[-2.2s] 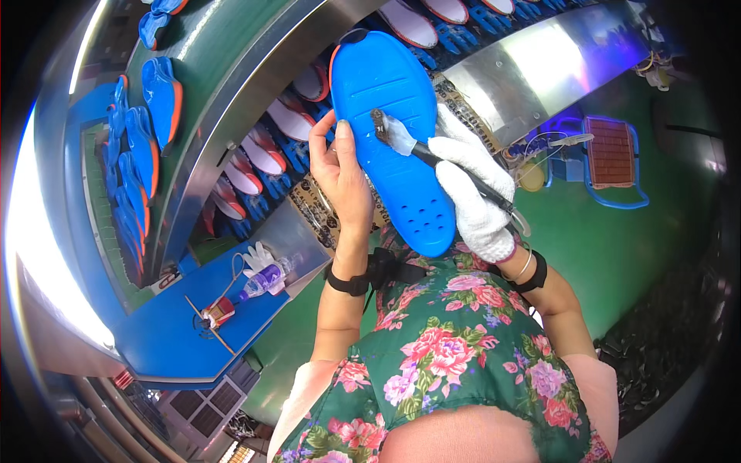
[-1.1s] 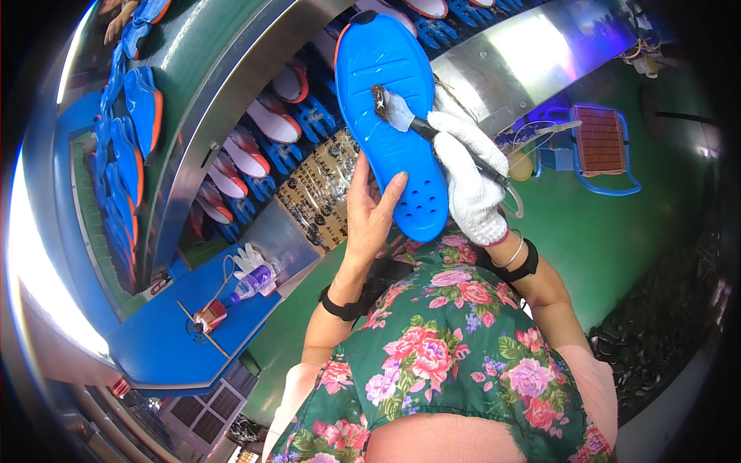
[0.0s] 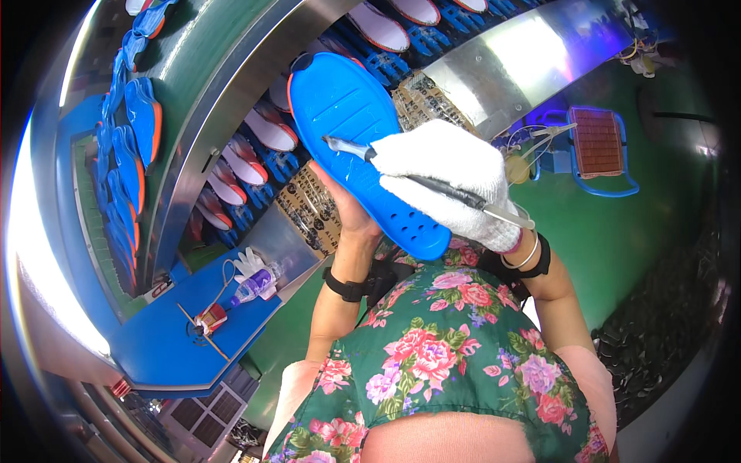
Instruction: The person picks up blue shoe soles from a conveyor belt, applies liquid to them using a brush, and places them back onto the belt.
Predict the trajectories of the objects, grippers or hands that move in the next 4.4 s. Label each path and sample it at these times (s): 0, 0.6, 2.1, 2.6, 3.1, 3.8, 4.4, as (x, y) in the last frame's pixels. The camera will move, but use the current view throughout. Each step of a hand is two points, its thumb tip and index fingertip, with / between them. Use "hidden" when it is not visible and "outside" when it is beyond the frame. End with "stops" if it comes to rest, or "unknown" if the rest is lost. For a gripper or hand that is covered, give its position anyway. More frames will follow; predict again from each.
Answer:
blue shoe sole with orange rim: (365, 156) (366, 154) (320, 128) (336, 120) (370, 124) (389, 134) (400, 148)
black-handled brush with feed tube: (411, 174) (413, 175) (411, 226) (425, 212) (421, 219) (435, 205) (467, 104)
left hand: (305, 164)/(354, 125) (311, 166)/(351, 127) (264, 153)/(352, 113) (264, 118)/(362, 87) (302, 88)/(384, 87) (356, 79)/(400, 101) (351, 101)/(417, 122)
right hand: (398, 186)/(390, 162) (408, 189)/(394, 168) (399, 235)/(384, 223) (411, 228)/(402, 218) (413, 238)/(396, 230) (423, 223)/(418, 218) (454, 112)/(448, 100)

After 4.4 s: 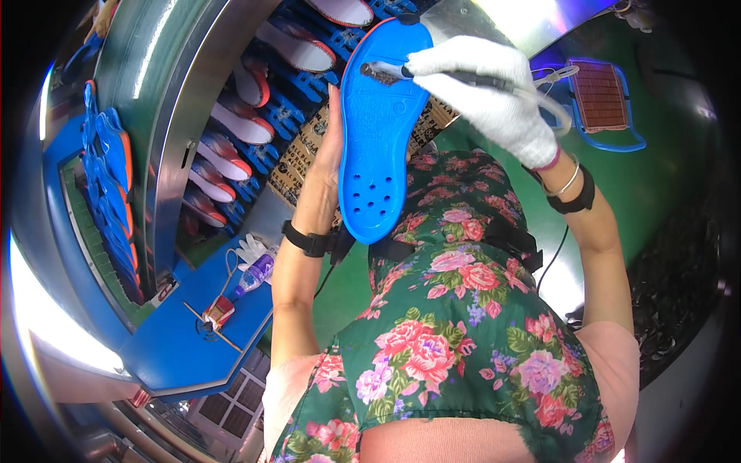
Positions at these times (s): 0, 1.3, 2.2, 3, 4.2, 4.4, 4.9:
blue shoe sole with orange rim: (377, 127) (370, 94) (366, 106) (295, 96) (320, 69) (331, 66) (351, 72)
black-handled brush with feed tube: (438, 76) (437, 127) (399, 111) (372, 133) (391, 164) (397, 185) (398, 197)
left hand: (319, 86)/(394, 97) (304, 119)/(377, 83) (325, 135)/(376, 99) (269, 126)/(342, 57) (255, 91)/(350, 49) (262, 75)/(357, 49) (286, 65)/(364, 63)
right hand: (424, 87)/(416, 74) (426, 130)/(416, 111) (395, 125)/(372, 104) (370, 159)/(351, 146) (386, 184)/(375, 173) (393, 210)/(371, 205) (398, 218)/(378, 216)

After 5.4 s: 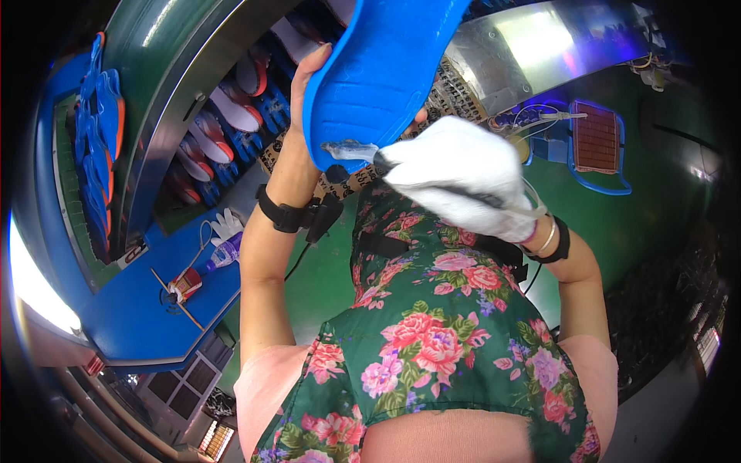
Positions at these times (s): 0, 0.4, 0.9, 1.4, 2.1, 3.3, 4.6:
blue shoe sole with orange rim: (382, 69) (357, 57) (325, 61) (125, 57) stops
blue shoe sole with orange rim: hidden hidden hidden hidden outside (373, 107) (354, 105)
black-handled brush with feed tube: (411, 174) (409, 184) (447, 76) (411, 112) (444, 118) (433, 65) (429, 113)
left hand: (318, 42)/(411, 54) (299, 49)/(391, 44) (256, 103)/(352, 60) (118, 111)/(152, 46) outside (300, 102)/(357, 61) (287, 112)/(332, 84)
right hand: (407, 204)/(398, 194) (402, 184)/(396, 170) (458, 81)/(455, 67) (400, 121)/(392, 109) (430, 119)/(424, 109) (426, 76)/(419, 47) (420, 138)/(405, 122)

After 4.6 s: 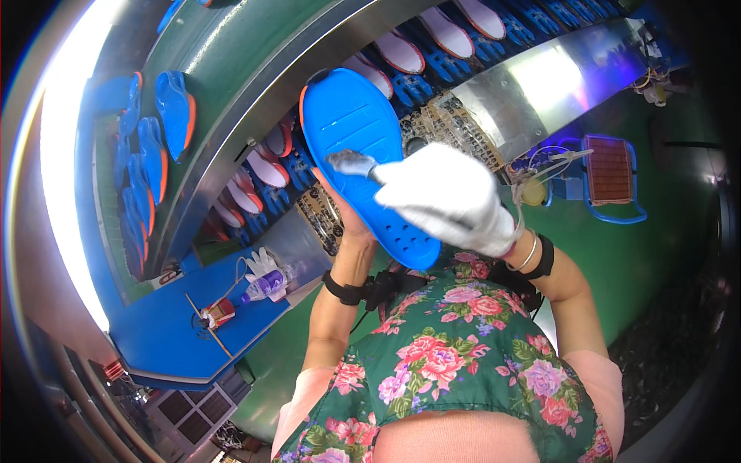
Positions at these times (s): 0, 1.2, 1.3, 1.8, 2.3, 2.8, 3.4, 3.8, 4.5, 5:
blue shoe sole with orange rim: (368, 171) (351, 143) (355, 141) (397, 144) (402, 150) (423, 163) (421, 151) (411, 149) (379, 134) (375, 132)
black-handled brush with feed tube: (408, 189) (446, 238) (449, 220) (446, 248) (473, 171) (480, 176) (459, 130) (447, 172) (440, 203) (456, 212)
left hand: (312, 177)/(351, 151) (291, 153)/(370, 113) (295, 142)/(377, 110) (325, 111)/(417, 117) (365, 134)/(422, 132) (363, 158)/(422, 144) (368, 174)/(435, 143) (386, 172)/(429, 150) (345, 155)/(419, 118) (341, 150)/(413, 115)
right hand: (403, 208)/(386, 199) (434, 246)/(424, 234) (436, 241)/(425, 230) (440, 266)/(425, 259) (468, 182)/(461, 166) (476, 184)/(472, 170) (461, 151)/(446, 122) (442, 177)/(431, 156) (433, 205)/(427, 190) (445, 232)/(434, 221)

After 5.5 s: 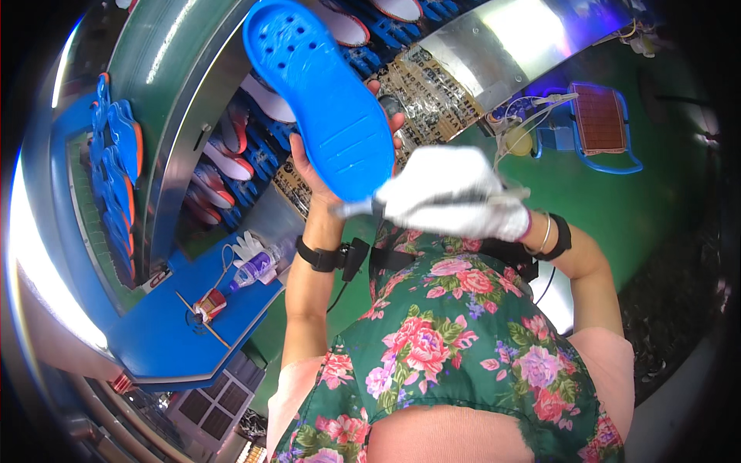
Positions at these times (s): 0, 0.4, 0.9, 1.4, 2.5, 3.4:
blue shoe sole with orange rim: (326, 102) (351, 97) (387, 99) (375, 84) (349, 105) (243, 119)
black-handled brush with feed tube: (415, 203) (425, 193) (419, 192) (424, 183) (394, 105) (440, 132)
left hand: (279, 133)/(368, 86) (289, 124)/(386, 90) (319, 106)/(398, 97) (315, 97)/(394, 85) (305, 131)/(368, 100) (200, 209)/(257, 93)
right hand: (406, 211)/(393, 206) (414, 211)/(410, 204) (423, 222)/(407, 215) (415, 197)/(409, 189) (395, 127)/(377, 113) (446, 144)/(430, 123)

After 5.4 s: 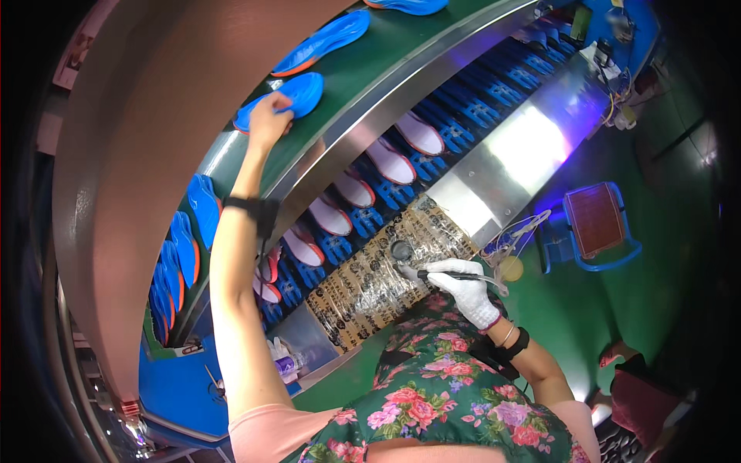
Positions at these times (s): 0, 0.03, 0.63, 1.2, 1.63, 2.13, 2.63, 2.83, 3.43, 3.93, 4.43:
blue shoe sole with orange rim: (284, 101) (285, 104) (283, 207) (374, 272) (384, 270) (369, 258) (363, 263) (354, 261) (343, 253) (340, 253) (367, 248)
black-handled brush with feed tube: (442, 274) (444, 274) (443, 256) (382, 261) (373, 245) (370, 285) (378, 264) (382, 297) (389, 306) (406, 302) (410, 321)
left hand: (287, 114)/(285, 108) (285, 120)/(285, 115) (301, 237)/(264, 220) (326, 273)/(365, 240) (331, 266)/(378, 231) (323, 270)/(361, 235) (314, 266)/(359, 236) (308, 265)/(372, 242) (293, 264)/(355, 227) (288, 259)/(345, 220) (306, 227)/(386, 215)
right hand: (432, 278)/(427, 269) (435, 277)/(430, 268) (441, 258)/(435, 246) (384, 272)/(375, 260) (380, 260)/(365, 249) (370, 288)/(354, 278) (379, 282)/(365, 274) (381, 304)/(368, 297) (386, 314)/(373, 305) (401, 317)/(389, 310) (408, 331)/(395, 326)

